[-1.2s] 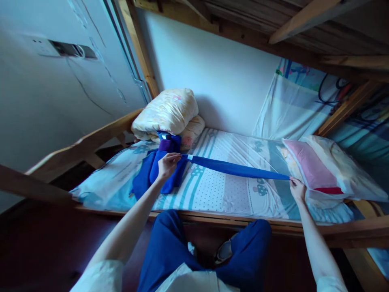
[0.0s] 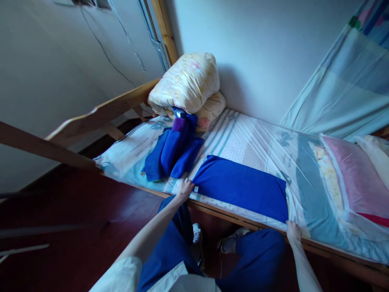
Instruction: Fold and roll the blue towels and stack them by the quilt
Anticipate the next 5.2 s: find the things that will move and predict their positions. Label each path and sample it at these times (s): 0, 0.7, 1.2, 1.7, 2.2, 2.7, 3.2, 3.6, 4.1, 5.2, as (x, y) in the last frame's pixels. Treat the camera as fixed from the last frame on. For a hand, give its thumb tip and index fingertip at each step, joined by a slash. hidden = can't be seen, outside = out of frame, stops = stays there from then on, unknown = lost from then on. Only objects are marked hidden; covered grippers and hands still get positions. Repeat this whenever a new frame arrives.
blue towel: (240, 187) (236, 175) (236, 175) (236, 175) (236, 175) (236, 175) (236, 175) (236, 175) (236, 175) (245, 176)
left hand: (196, 187)/(198, 185) (216, 191)/(218, 186) (215, 193)/(218, 186) (215, 193)/(217, 185) (215, 192)/(217, 186) (216, 192)/(218, 186) (215, 193)/(217, 186) (231, 192)/(234, 185) (222, 183)/(227, 178) (207, 153)/(207, 152)
right hand: (291, 224)/(285, 223) (262, 203)/(265, 194) (235, 185)/(233, 179) (275, 198)/(275, 192) (281, 202)/(282, 194) (256, 190)/(260, 185) (234, 191)/(238, 183) stops

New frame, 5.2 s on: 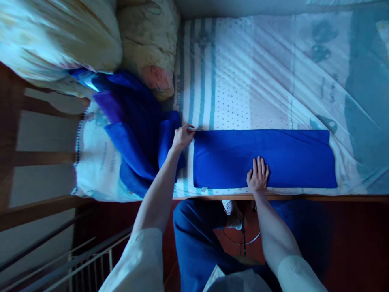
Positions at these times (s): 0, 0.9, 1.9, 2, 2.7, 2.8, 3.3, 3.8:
blue towel: (264, 157) (249, 159) stops
left hand: (194, 129)/(194, 127) (205, 142)/(198, 131) (246, 167)/(244, 155) stops
right hand: (252, 170)/(253, 158) (252, 170)/(253, 158) (250, 171)/(250, 159) (244, 167)/(243, 155) (276, 146)/(269, 137) (283, 145)/(277, 135) (310, 141)/(310, 131) (316, 137)/(323, 127)

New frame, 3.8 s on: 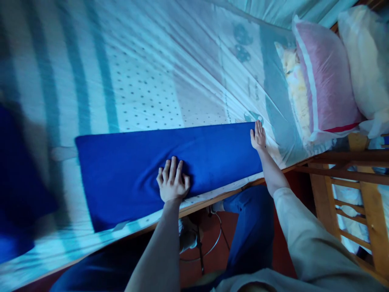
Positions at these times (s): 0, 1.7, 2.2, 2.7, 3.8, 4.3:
blue towel: (177, 166) (177, 166) (204, 163) (215, 173) hidden hidden
left hand: (186, 175)/(182, 159) (188, 161)/(191, 157) (201, 129)/(204, 128) (200, 132)/(204, 130) unknown
right hand: (251, 129)/(255, 120) (204, 187)/(209, 192) unknown

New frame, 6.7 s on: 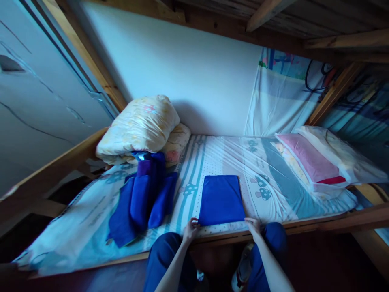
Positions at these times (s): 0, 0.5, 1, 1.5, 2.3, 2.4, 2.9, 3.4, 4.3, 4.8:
left hand: (199, 223)/(198, 221) (196, 234)/(199, 231) (205, 204)/(204, 205) (204, 185)/(204, 187) (205, 179)/(204, 179) (207, 181)/(204, 178) (213, 187)/(208, 181) (213, 203)/(209, 195) (200, 230)/(196, 221) unknown
right hand: (245, 220)/(243, 218) (243, 227)/(242, 226) (239, 207)/(238, 207) (236, 188)/(236, 187) (238, 180)/(238, 180) (235, 179)/(236, 177) (228, 185)/(232, 178) (224, 199)/(226, 190) (240, 220)/(239, 212) unknown

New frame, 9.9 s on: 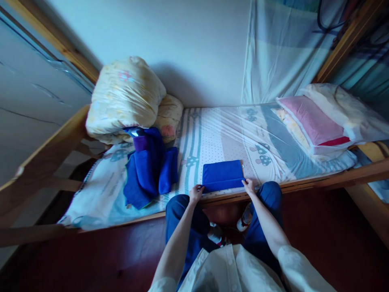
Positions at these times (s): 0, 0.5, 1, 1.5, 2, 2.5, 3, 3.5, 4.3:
left hand: (203, 186)/(203, 185) (202, 187)/(202, 188) (202, 188)/(201, 187) (209, 193)/(209, 185) (205, 192)/(209, 184) (204, 198)/(209, 188) (203, 203)/(209, 193) (203, 196)/(205, 188) (202, 187)/(202, 189)
right hand: (242, 180)/(243, 184) (242, 180)/(242, 184) (242, 180)/(243, 180) (239, 187)/(235, 181) (242, 184)/(237, 179) (243, 186)/(238, 185) (245, 191)/(241, 189) (243, 186)/(243, 183) (242, 181)/(243, 183)

